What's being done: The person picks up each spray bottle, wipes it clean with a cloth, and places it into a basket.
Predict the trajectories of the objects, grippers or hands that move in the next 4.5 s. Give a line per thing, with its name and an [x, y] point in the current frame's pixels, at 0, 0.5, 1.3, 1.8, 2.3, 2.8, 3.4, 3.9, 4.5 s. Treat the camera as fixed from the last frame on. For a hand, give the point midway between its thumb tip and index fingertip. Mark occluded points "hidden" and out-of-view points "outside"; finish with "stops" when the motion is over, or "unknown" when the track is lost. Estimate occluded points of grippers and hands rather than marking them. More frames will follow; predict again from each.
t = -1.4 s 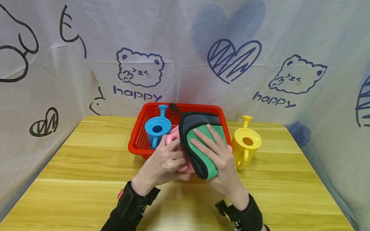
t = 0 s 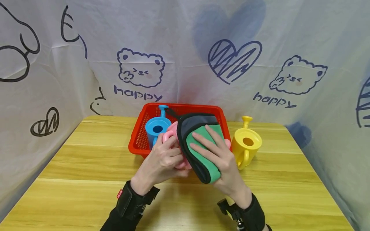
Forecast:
pink watering can: [178, 142] [179, 143] [180, 143] [168, 135] [183, 144] [168, 135] [180, 143] [184, 146] [172, 138]
right hand: [191, 153] [192, 150] [193, 150] [185, 159] [195, 147] [186, 158] [191, 152] [194, 147] [187, 155]

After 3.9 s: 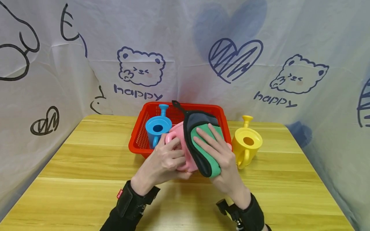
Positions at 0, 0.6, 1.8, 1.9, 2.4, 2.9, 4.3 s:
pink watering can: [184, 146] [172, 137] [185, 145] [181, 146] [186, 146] [172, 138] [188, 145]
right hand: [195, 146] [188, 154] [195, 146] [191, 151] [197, 145] [187, 156] [199, 142]

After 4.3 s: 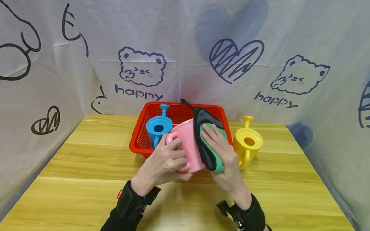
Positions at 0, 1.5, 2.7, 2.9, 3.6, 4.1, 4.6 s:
pink watering can: [188, 145] [184, 140] [181, 137] [182, 136] [179, 125] [189, 138] [179, 132]
green cloth with black trim: [210, 138] [205, 140] [203, 141] [205, 141] [247, 141] [217, 141] [203, 143]
left hand: [189, 166] [183, 159] [183, 157] [181, 157] [178, 145] [173, 138] [172, 137]
right hand: [200, 142] [197, 147] [195, 149] [199, 145] [252, 145] [209, 143] [186, 155]

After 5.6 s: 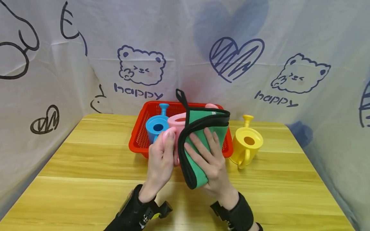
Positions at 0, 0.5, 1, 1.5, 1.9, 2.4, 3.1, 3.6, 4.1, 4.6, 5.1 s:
pink watering can: [179, 131] [174, 127] [174, 128] [173, 131] [183, 139] [177, 135] [175, 119] [177, 112] [176, 94] [176, 85] [181, 84]
green cloth with black trim: [201, 142] [197, 146] [198, 146] [197, 147] [205, 143] [201, 146] [230, 139] [245, 136] [253, 135] [259, 134] [275, 133]
left hand: [176, 136] [169, 135] [170, 136] [163, 131] [174, 137] [169, 135] [161, 125] [159, 110] [164, 95] [164, 88] [165, 88]
right hand: [184, 155] [182, 159] [182, 158] [188, 154] [192, 151] [190, 154] [233, 137] [249, 132] [258, 129] [264, 129] [283, 131]

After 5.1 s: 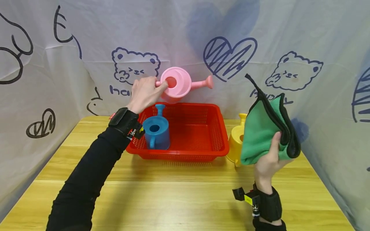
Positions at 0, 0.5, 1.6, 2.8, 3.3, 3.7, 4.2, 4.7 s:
pink watering can: [175, 85] [183, 104] [182, 129] [181, 129] [179, 125] stops
green cloth with black trim: [268, 130] [272, 130] [268, 130] [277, 131] [287, 132] [287, 131] [291, 132] [291, 132]
left hand: [160, 89] [171, 105] [185, 118] [186, 120] [223, 148] [237, 158] [244, 154] [243, 153]
right hand: [276, 128] [280, 127] [274, 128] [285, 127] [294, 127] [293, 128] [298, 128] [298, 127]

